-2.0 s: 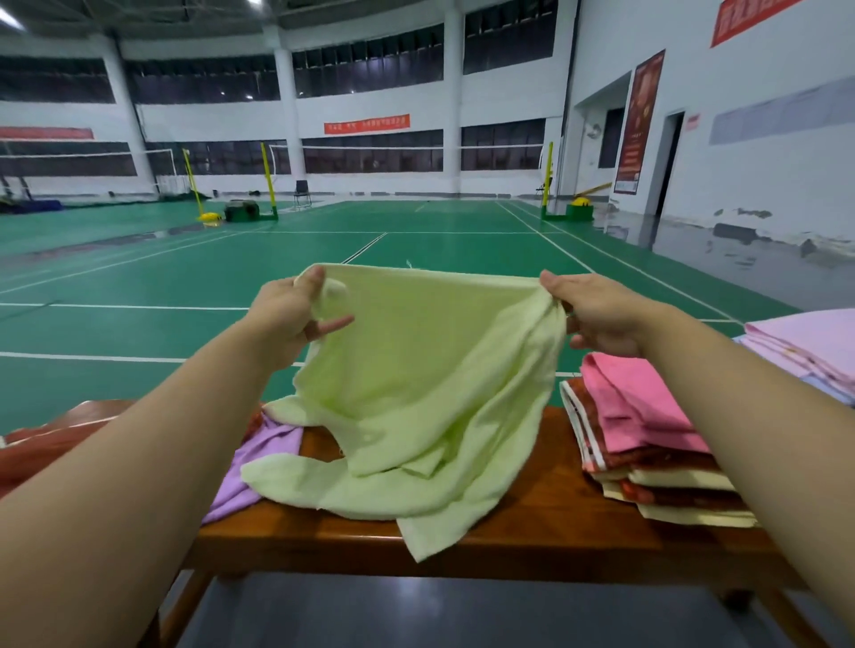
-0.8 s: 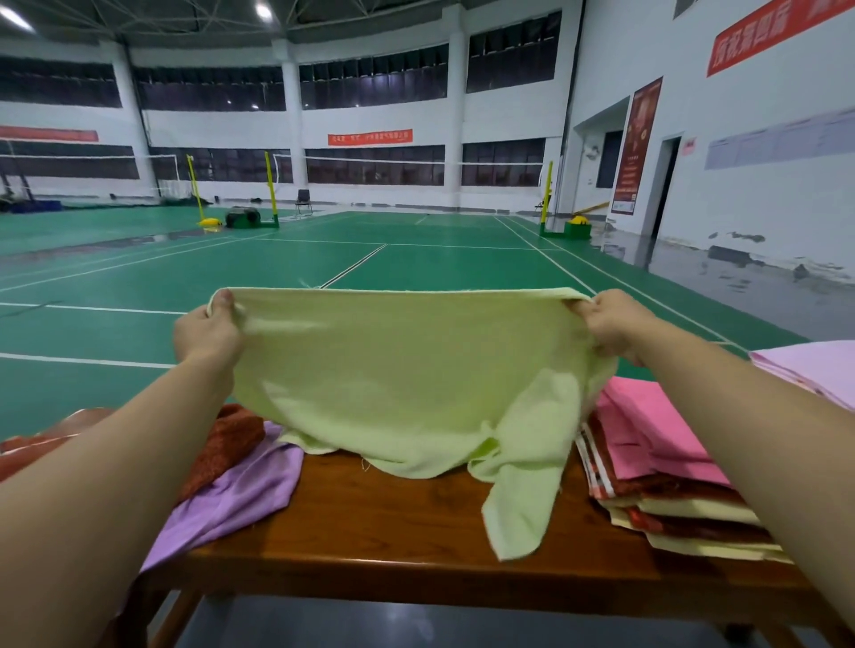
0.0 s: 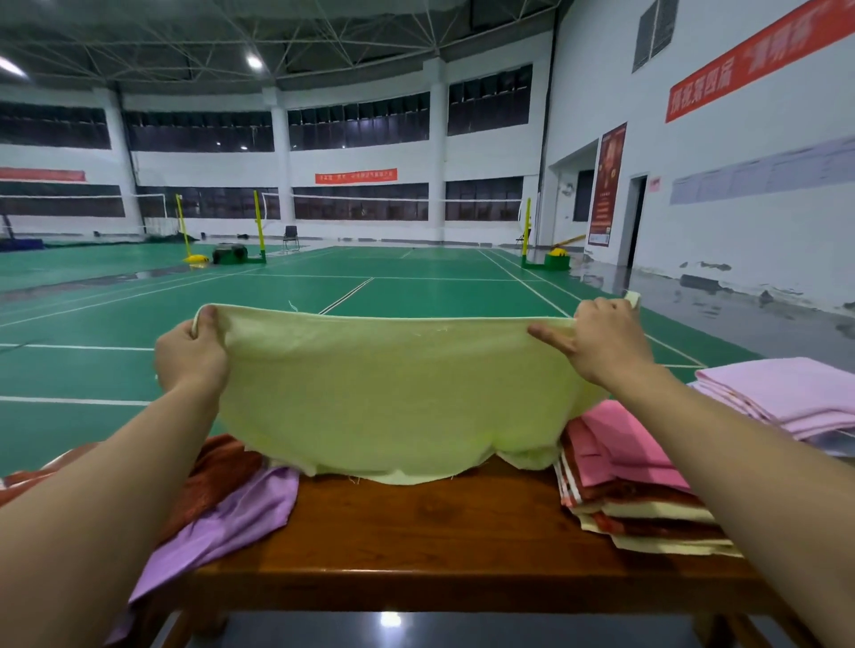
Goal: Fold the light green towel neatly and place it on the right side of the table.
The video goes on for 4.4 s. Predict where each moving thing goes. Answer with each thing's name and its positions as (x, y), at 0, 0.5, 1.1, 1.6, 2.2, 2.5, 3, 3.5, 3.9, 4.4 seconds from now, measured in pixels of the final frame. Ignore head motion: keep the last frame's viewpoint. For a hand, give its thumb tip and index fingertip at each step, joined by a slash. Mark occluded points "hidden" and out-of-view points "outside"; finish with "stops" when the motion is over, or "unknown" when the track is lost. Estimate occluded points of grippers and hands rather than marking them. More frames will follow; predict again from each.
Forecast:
light green towel: (407, 393) (419, 354) (432, 415) (418, 396) (426, 436) (426, 462) (428, 494) (424, 493) (421, 501) (425, 506)
left hand: (203, 305)/(219, 344) (148, 204)/(166, 250) (177, 289)/(173, 313) (108, 234)/(110, 265) (210, 305)/(193, 324) (264, 356)/(247, 377) (308, 427)/(286, 407) (235, 472)/(219, 463) (193, 518)/(149, 543) (150, 442)/(167, 451)
right hand: (528, 329)/(586, 335) (591, 225)/(679, 224) (605, 291)/(708, 277) (648, 246)/(777, 231) (572, 331)/(662, 304) (528, 376)/(584, 356) (539, 386)/(559, 381) (601, 435)/(623, 423) (623, 464)/(684, 433) (656, 403)/(660, 407)

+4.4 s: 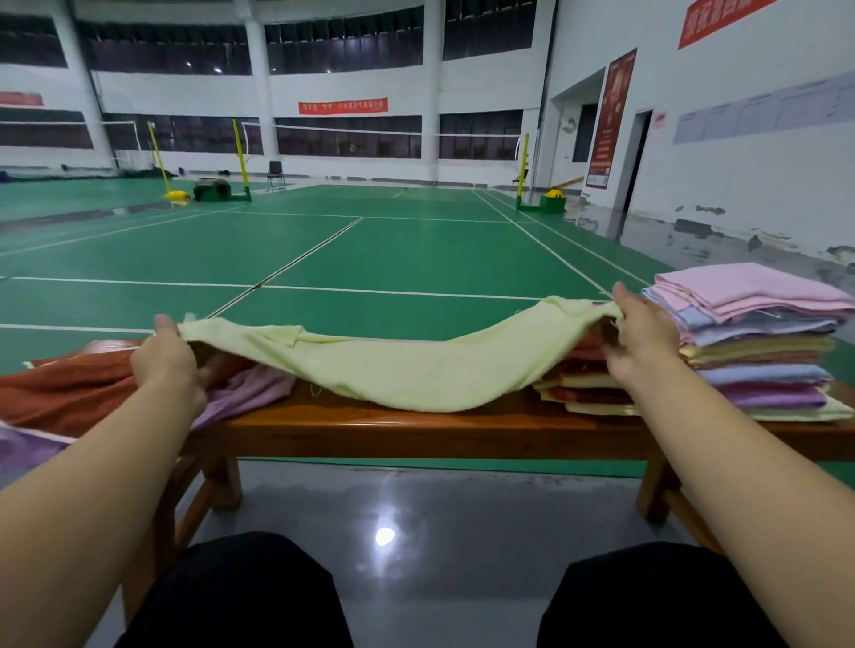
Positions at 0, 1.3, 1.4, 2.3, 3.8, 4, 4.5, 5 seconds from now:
light green towel: (407, 371) (385, 368) (387, 368) (374, 372) stops
left hand: (167, 316)/(182, 327) (503, 313)/(486, 313) (552, 339)/(530, 321) (470, 372)/(455, 354) (474, 335)/(463, 342) (467, 340)/(462, 349) (457, 339)/(460, 322) (464, 341)/(467, 344)
right hand: (608, 287)/(613, 293) (556, 283)/(518, 310) (552, 286)/(515, 311) (498, 302)/(502, 311) (460, 289)/(439, 306) (472, 284)/(469, 312) (454, 323)/(455, 322) (486, 294)/(479, 289)

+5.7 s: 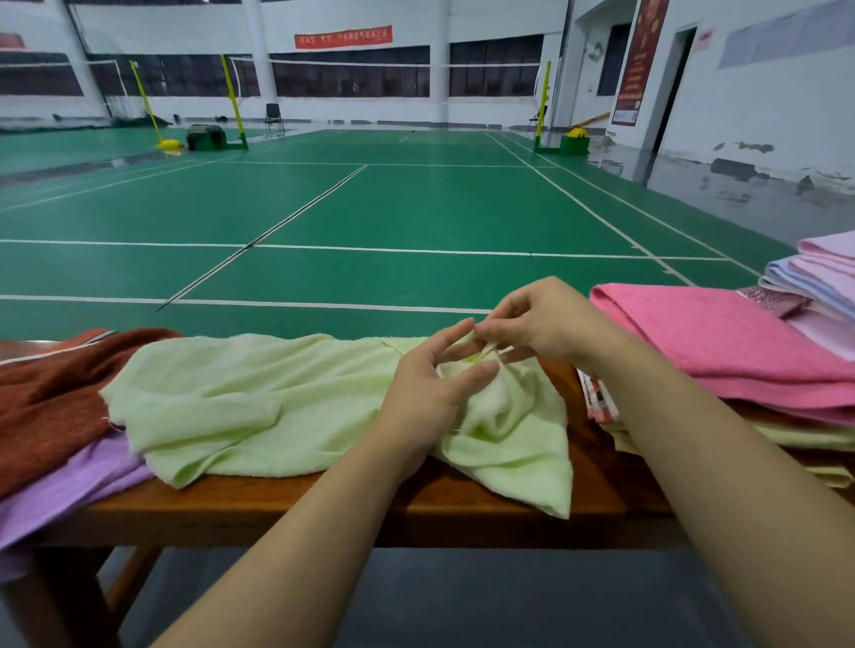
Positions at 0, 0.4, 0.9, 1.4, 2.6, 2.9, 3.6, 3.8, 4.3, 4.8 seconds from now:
light green towel: (341, 405) (339, 398) (343, 393) (395, 396) (410, 416) (333, 417) (329, 447) (328, 449) (345, 440) (330, 440)
left hand: (500, 369)/(477, 323) (467, 368)/(446, 358) (429, 350)/(438, 378) (579, 332)/(642, 365) (351, 300)/(428, 315) (219, 341)/(287, 348) (169, 386)/(213, 376) (130, 357)/(206, 363) (296, 433)/(293, 424) (175, 407)/(185, 427)
right hand: (476, 333)/(484, 337) (531, 287)/(539, 288) (566, 249)/(586, 243) (582, 219)/(704, 193) (377, 226)/(468, 165) (244, 270)/(309, 221) (178, 369)/(206, 387) (154, 452)/(186, 394) (308, 327)/(293, 363) (276, 301)/(252, 347)

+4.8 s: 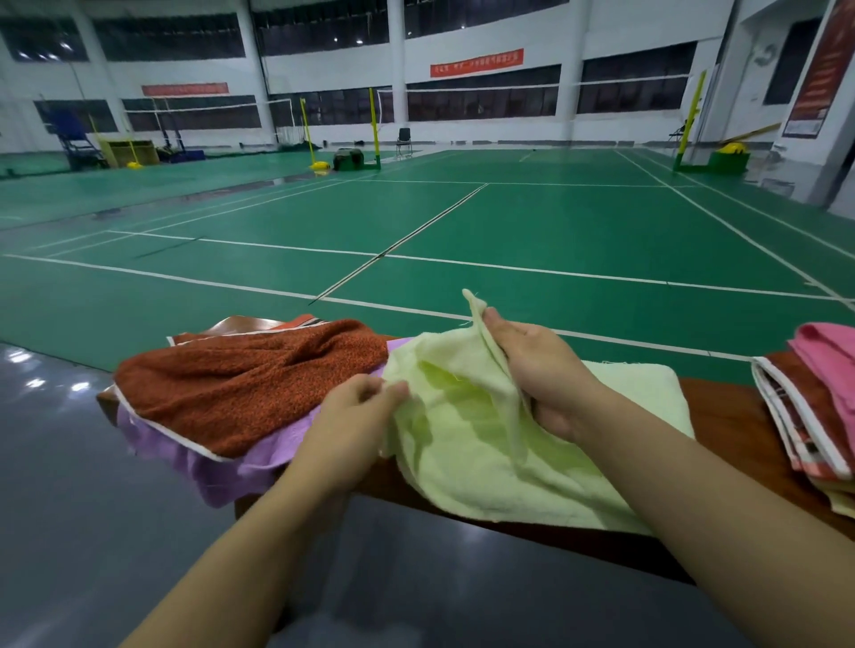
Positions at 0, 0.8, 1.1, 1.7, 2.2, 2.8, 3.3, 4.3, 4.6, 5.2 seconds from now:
light green towel: (521, 434) (499, 433) (492, 433) (494, 435) (493, 440) (504, 445) (499, 431) (547, 459) (532, 443) (523, 440)
left hand: (401, 384)/(406, 401) (347, 440)/(317, 451) (362, 453)/(328, 489) (323, 412)/(341, 428) (302, 440)/(297, 466) (399, 365)/(373, 387) (398, 325)/(390, 347) (535, 374)/(524, 354) (722, 430)/(713, 423) (746, 457)/(733, 436)
right hand: (485, 307)/(458, 343) (402, 399)/(391, 421) (530, 409)/(538, 424) (601, 559)/(605, 509) (600, 572)/(586, 542) (628, 429)/(697, 469) (638, 390)/(661, 381) (745, 529)/(754, 514) (780, 565)/(786, 531) (775, 543)/(788, 537)

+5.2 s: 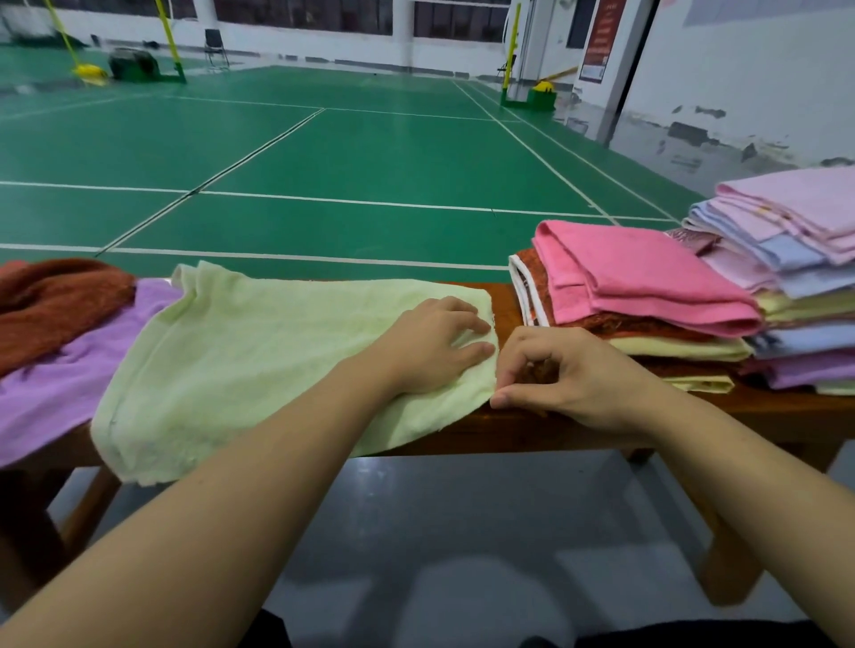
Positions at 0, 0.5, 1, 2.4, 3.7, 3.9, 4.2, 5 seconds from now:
light green towel: (294, 363) (303, 367) (351, 371) (336, 371) (338, 351) (333, 353) (357, 363) (383, 377)
left hand: (492, 340)/(489, 325) (486, 331)/(486, 309) (225, 297)/(188, 286) (195, 258)/(193, 313) (201, 289)/(165, 264) (326, 327)/(308, 320) (365, 332)/(338, 327) (337, 302)/(306, 321)
right hand: (494, 402)/(502, 395) (499, 408)/(516, 419) (468, 329)/(486, 314) (468, 308)/(468, 308) (465, 312)/(490, 271) (405, 326)/(400, 320) (381, 354)/(403, 360) (406, 323)/(422, 330)

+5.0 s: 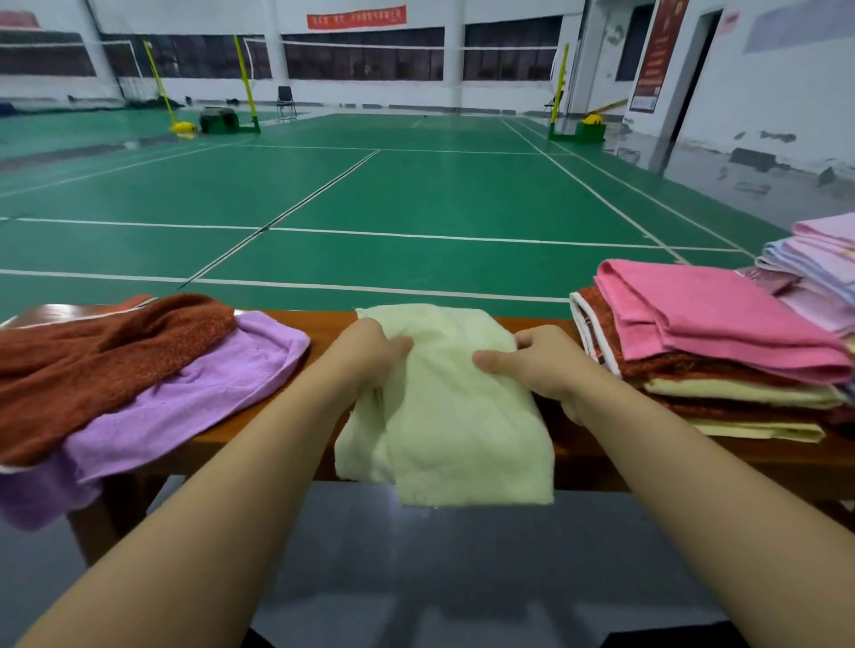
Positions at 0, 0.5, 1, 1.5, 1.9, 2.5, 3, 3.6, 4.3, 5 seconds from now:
light green towel: (448, 408) (463, 309) (473, 319) (451, 378) (451, 378) (451, 376) (551, 272) (705, 303) (724, 308) (724, 308)
purple towel: (180, 401) (180, 401) (180, 401) (180, 401) (180, 401) (180, 401) (180, 401) (180, 401) (180, 401) (113, 394)
left hand: (407, 336)/(377, 352) (402, 229)/(398, 204) (419, 245)/(388, 181) (351, 312)/(366, 341) (450, 349)/(440, 326) (422, 343)/(390, 355) (508, 216)/(487, 222) (687, 269)/(666, 261) (467, 281)/(453, 268) (242, 347)/(242, 334)
right hand: (472, 357)/(486, 364) (518, 262)/(531, 252) (515, 277)/(579, 217) (562, 387)/(516, 387) (461, 368)/(464, 340) (473, 356)/(501, 328) (588, 242)/(579, 232) (701, 273)/(687, 278) (486, 274)/(483, 253) (265, 351)/(291, 337)

